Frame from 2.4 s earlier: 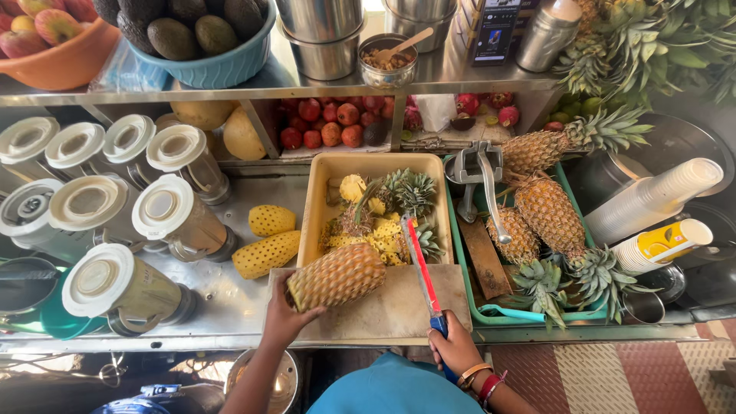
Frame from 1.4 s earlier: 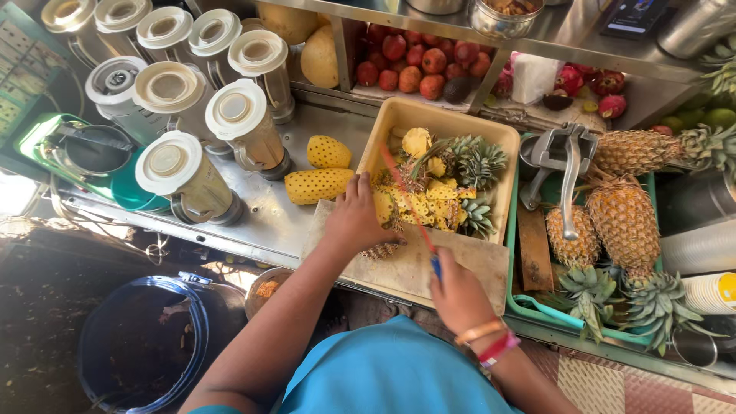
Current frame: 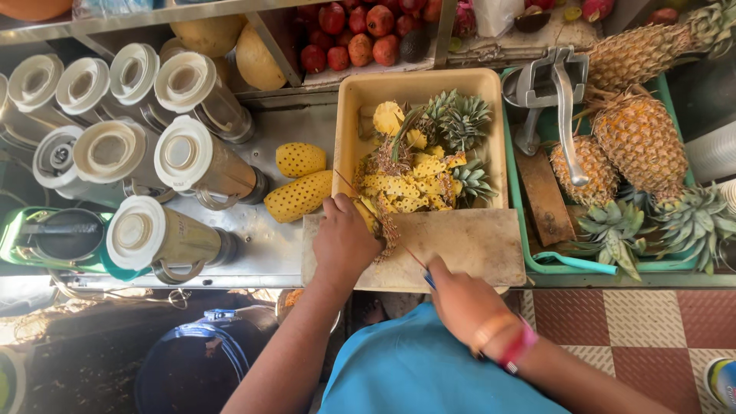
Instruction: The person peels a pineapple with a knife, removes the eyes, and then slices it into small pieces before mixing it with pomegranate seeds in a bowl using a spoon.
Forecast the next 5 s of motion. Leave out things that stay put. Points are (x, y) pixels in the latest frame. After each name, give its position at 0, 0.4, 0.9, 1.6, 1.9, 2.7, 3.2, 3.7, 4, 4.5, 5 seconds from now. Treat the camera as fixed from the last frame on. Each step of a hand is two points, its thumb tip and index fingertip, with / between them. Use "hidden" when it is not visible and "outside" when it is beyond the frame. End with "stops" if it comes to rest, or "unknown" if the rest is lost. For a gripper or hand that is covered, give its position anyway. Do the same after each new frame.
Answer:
pineapple with crown cut off: (373, 224) (374, 221) (376, 220) (373, 219) (375, 219) (373, 223) (370, 232) (362, 230) (358, 228) (354, 233) (363, 242)
red knife with blue handle: (403, 245) (388, 230) (400, 236) (376, 212) (400, 239) (418, 272) (456, 250) (429, 268) (407, 251) (392, 229) (469, 218)
left hand: (382, 240)/(343, 206) (385, 238)/(345, 204) (390, 240)/(347, 204) (390, 238)/(348, 204) (390, 238)/(349, 203) (388, 237)/(343, 193) (375, 251)/(359, 191) (373, 235)/(338, 192) (362, 230)/(324, 192) (355, 234)/(318, 200) (369, 251)/(341, 201)
right hand: (434, 288)/(435, 262) (421, 268)/(420, 253) (428, 278)/(431, 262) (405, 247)/(408, 240) (423, 278)/(427, 267) (437, 316)/(442, 306) (505, 285)/(507, 275) (456, 323)/(458, 314) (420, 303)/(428, 300) (403, 274)/(409, 275) (478, 267)/(490, 258)

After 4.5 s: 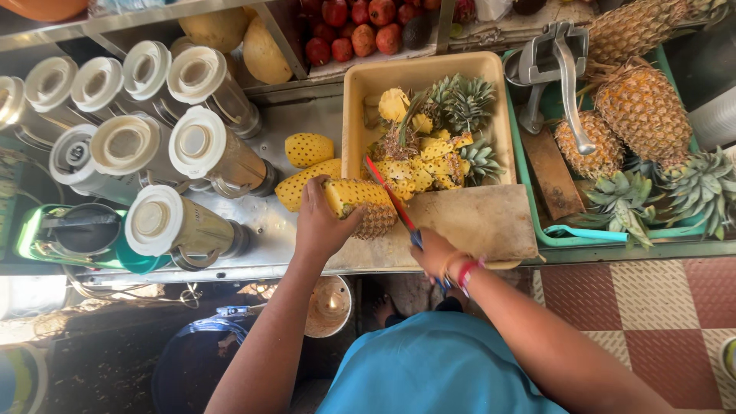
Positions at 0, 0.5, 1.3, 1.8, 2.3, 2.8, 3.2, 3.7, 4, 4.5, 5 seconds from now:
pineapple with crown cut off: (361, 207) (371, 214) (386, 204) (386, 193) (389, 190) (386, 189) (389, 193) (388, 190) (383, 199) (380, 207) (382, 195)
red knife with blue handle: (398, 207) (473, 189) (389, 198) (406, 208) (415, 214) (419, 220) (425, 237) (435, 253) (470, 215) (356, 170) (371, 166)
left hand: (362, 208)/(324, 177) (376, 223)/(347, 176) (396, 213)/(352, 177) (397, 209)/(358, 179) (400, 210)/(362, 176) (401, 210)/(362, 178) (402, 209)/(363, 175) (402, 207)/(362, 171) (390, 224)/(370, 165) (395, 219)/(348, 169) (390, 213)/(353, 178)
right hand: (411, 250)/(417, 251) (484, 237)/(496, 228) (435, 247)/(438, 235) (443, 259)/(447, 245) (441, 257)/(447, 245) (436, 253)/(441, 244) (439, 267)/(444, 261) (453, 299)/(454, 296) (494, 259)/(498, 250) (407, 212)/(408, 205) (410, 217)/(413, 208)

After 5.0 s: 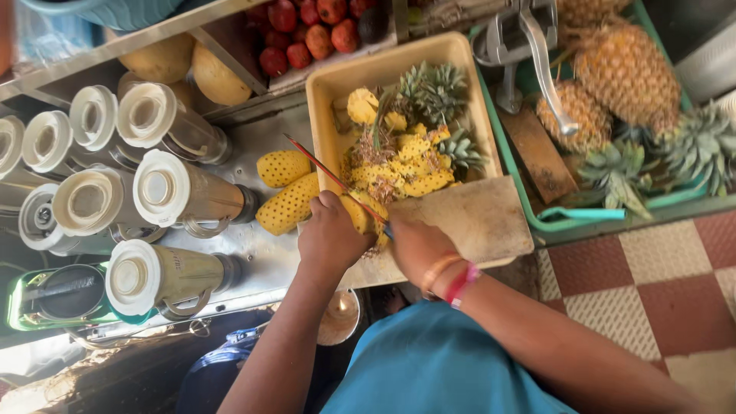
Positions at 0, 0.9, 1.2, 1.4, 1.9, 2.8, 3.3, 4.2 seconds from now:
red knife with blue handle: (346, 189) (377, 204) (403, 235) (372, 196) (458, 230) (358, 203) (366, 195) (387, 223)
left hand: (375, 237)/(329, 205) (376, 231)/(331, 203) (377, 232)/(332, 200) (375, 231)/(329, 199) (371, 239)/(340, 188) (380, 223)/(327, 199) stops
right hand: (397, 238)/(399, 226) (394, 240)/(399, 230) (423, 269)/(426, 258) (393, 239)/(400, 237) (491, 271)/(498, 267) (406, 249)/(408, 236) (407, 243)/(408, 232) (407, 260)/(411, 260)

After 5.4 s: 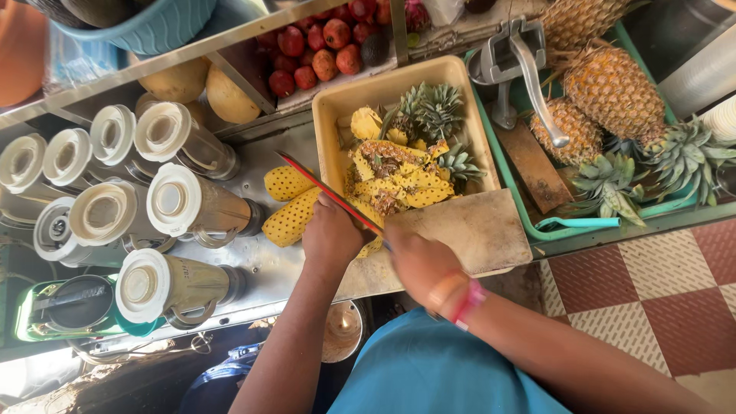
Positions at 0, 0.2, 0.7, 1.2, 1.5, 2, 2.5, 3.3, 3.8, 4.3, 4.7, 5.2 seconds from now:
pineapple with crown cut off: (367, 229) (366, 225) (362, 218) (360, 219) (360, 219) (358, 218) (350, 223) (356, 223) (359, 219) stops
red knife with blue handle: (343, 202) (377, 228) (386, 229) (386, 233) (398, 249) (402, 258) (438, 260) (351, 204) (366, 220) (372, 218) (395, 237) (386, 229)
right hand: (394, 251)/(394, 236) (424, 280)/(427, 261) (417, 275)/(421, 262) (402, 267)/(409, 256) (415, 287)/(422, 277) (411, 288)/(417, 283) (474, 306)/(481, 300) (399, 250)/(402, 226) (419, 265)/(420, 247) (406, 259)/(413, 244) (420, 272)/(428, 259) (411, 267)/(418, 258)

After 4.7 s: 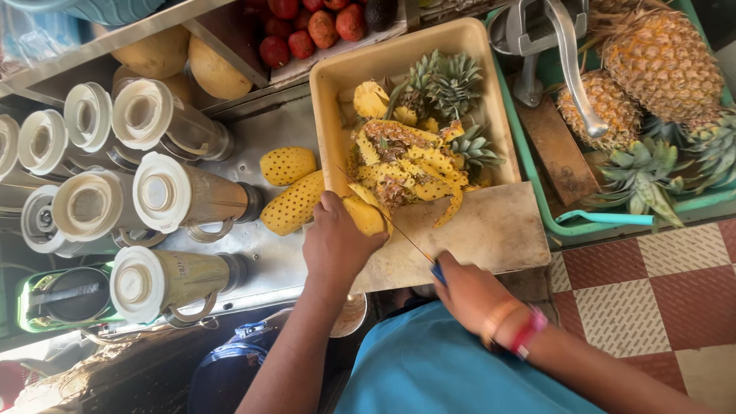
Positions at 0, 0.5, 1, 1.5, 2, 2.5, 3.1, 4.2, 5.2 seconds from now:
red knife with blue handle: (406, 238) (395, 227) (394, 226) (439, 262) (419, 232) (389, 240) (387, 227) (371, 200) (485, 212)
left hand: (385, 239)/(331, 206) (385, 239)/(332, 206) (385, 237)/(333, 202) (380, 224)/(332, 199) (383, 248)/(335, 206) (385, 243)/(333, 212) (385, 240)/(335, 213) (383, 241)/(335, 210) (383, 241)/(344, 198)
right hand: (433, 279)/(442, 263) (422, 270)/(430, 259) (417, 264)/(422, 254) (478, 315)/(487, 310) (437, 271)/(442, 251) (449, 288)/(452, 271) (428, 269)/(433, 255) (401, 239)/(407, 231) (525, 246)/(532, 241)

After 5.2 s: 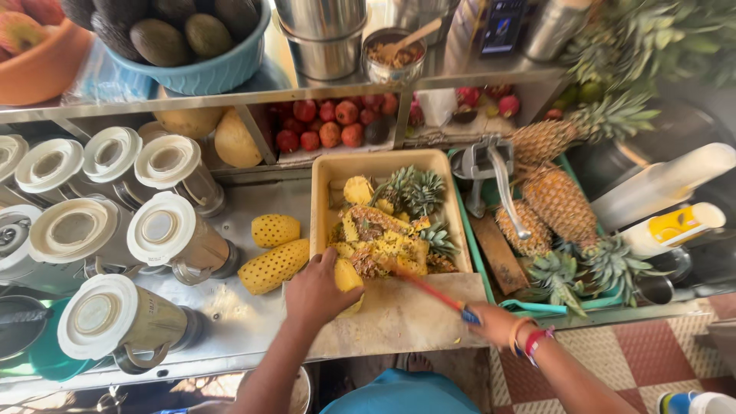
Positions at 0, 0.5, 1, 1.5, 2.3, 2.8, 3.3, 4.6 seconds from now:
pineapple with crown cut off: (346, 283) (348, 289) (349, 293) (353, 295) (355, 298) (352, 297) (317, 308) (341, 307)
red knife with blue handle: (438, 297) (391, 283) (407, 291) (415, 279) (429, 264) (426, 262) (425, 343) (488, 291)
left hand: (361, 292)/(334, 252) (362, 300)/(334, 258) (366, 298)/(339, 255) (368, 301)/(340, 265) (372, 302)/(340, 268) (369, 297)/(336, 262) (308, 322)/(286, 289) (348, 317)/(326, 276)
right hand: (470, 328)/(475, 325) (400, 336)/(403, 329) (412, 339)/(416, 337) (421, 325)/(416, 320) (434, 308)/(439, 307) (435, 304)/(434, 301) (468, 362)/(469, 347) (508, 334)/(516, 330)

